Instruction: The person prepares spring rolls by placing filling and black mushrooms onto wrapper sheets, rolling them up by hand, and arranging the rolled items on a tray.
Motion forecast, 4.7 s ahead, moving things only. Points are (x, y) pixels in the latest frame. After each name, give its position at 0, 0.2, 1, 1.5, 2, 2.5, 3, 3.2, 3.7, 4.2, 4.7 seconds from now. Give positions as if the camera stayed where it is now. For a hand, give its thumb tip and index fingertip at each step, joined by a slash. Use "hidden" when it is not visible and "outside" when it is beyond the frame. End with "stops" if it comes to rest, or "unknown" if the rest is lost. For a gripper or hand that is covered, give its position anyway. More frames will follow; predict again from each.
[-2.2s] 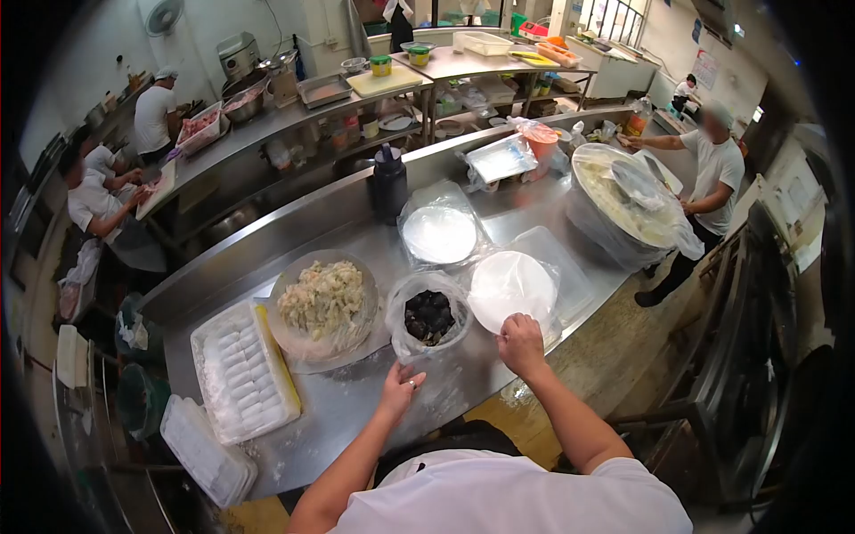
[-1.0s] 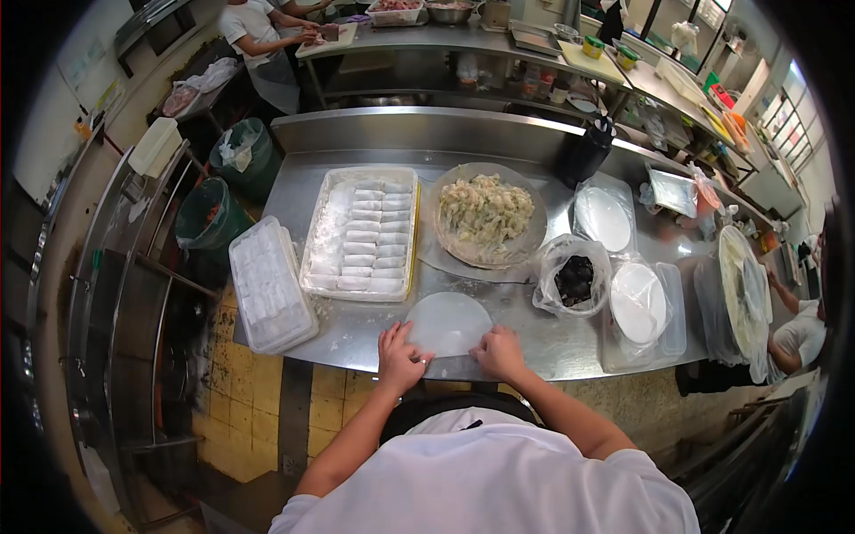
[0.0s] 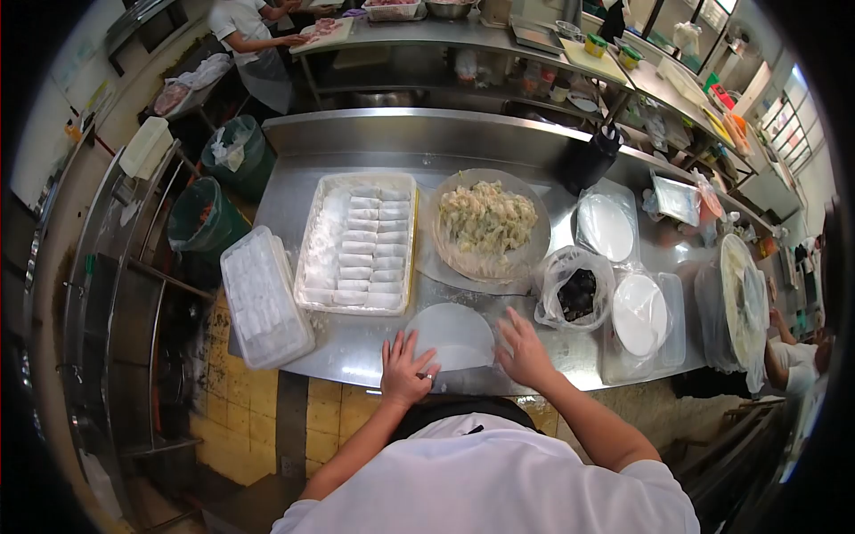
portion of pale filling: hidden hidden hidden hidden hidden hidden (459, 346) (449, 354) (443, 361) stops
right hand: (497, 351)/(500, 321) (484, 263)/(486, 235) (461, 241)/(457, 239) (458, 257)/(457, 258) (462, 229)/(456, 226) (461, 251)/(457, 253) (455, 333)/(446, 338) (444, 352)/(441, 351) (445, 363)/(447, 358) (455, 358)/(453, 352) (514, 246)/(510, 245)

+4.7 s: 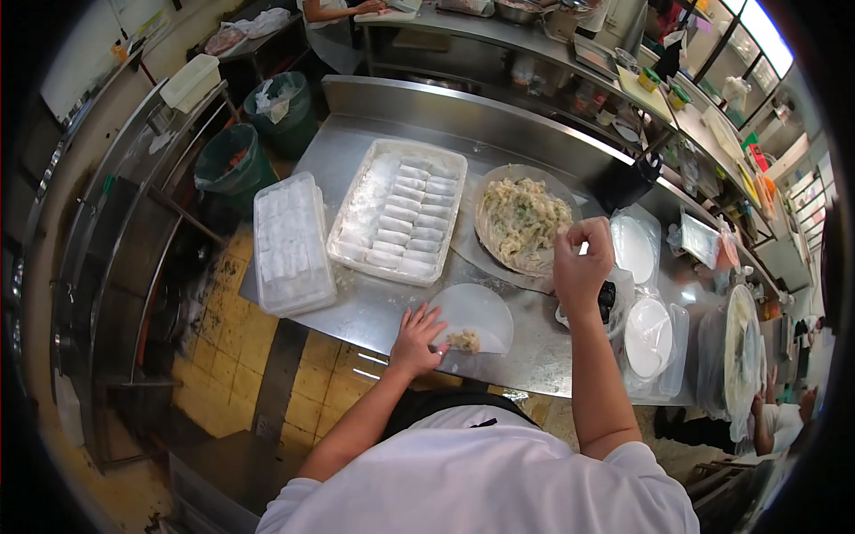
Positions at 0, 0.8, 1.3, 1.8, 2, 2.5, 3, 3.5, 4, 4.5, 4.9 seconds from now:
right hand: (564, 235)/(562, 232) (474, 342)/(471, 340) (477, 349)/(476, 339) (466, 352)/(468, 335) (465, 351)/(468, 334) (506, 332)/(500, 320) (479, 345)/(478, 341) (493, 323)/(489, 322) (534, 281)/(535, 260) (607, 320)/(611, 309) (597, 325)/(589, 311)

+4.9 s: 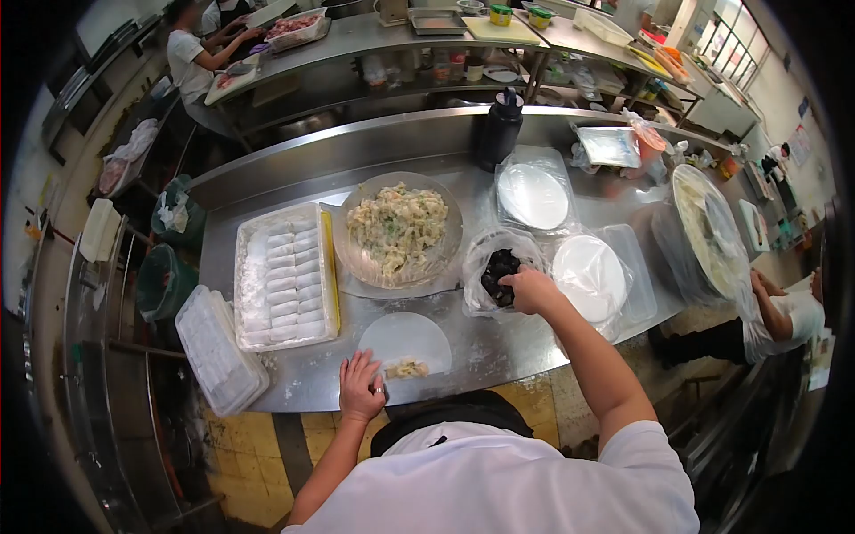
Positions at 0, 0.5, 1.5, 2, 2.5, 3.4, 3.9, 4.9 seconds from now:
right hand: (518, 297)/(504, 285) (524, 299)/(516, 287) (513, 301)/(511, 297) (503, 305)/(512, 303) (502, 302)/(504, 291) (494, 298)/(493, 290) (489, 303)/(489, 291) (494, 292)/(495, 281)

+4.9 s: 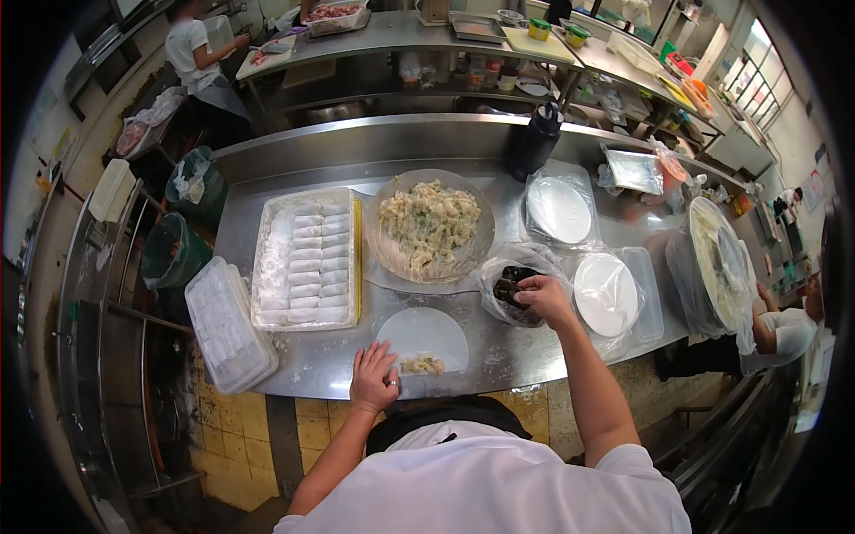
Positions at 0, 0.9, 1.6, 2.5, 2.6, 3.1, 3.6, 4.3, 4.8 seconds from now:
thin white spring roll wrapper: (422, 342) (418, 337) (419, 340) (415, 343) (412, 343) (416, 342) (417, 345) (420, 362) (419, 354)
black mushroom piece: (518, 295) (418, 363) (425, 363) (426, 363) (424, 363) hidden hidden hidden hidden
left hand: (392, 372)/(394, 356) (392, 373)/(393, 357) (391, 368)/(385, 348) (404, 384)/(399, 388) (403, 381)/(398, 384) (420, 380)/(418, 369) (416, 395)/(414, 359) (420, 390)/(421, 376) (416, 366)/(414, 363)
right hand: (518, 297)/(519, 286) (427, 370)/(422, 364) (447, 353)/(450, 339) (450, 363)/(454, 362) (447, 362)/(450, 361) (429, 372)/(426, 364) (428, 383)/(422, 368) (435, 390)/(431, 378) (428, 383)/(426, 371)

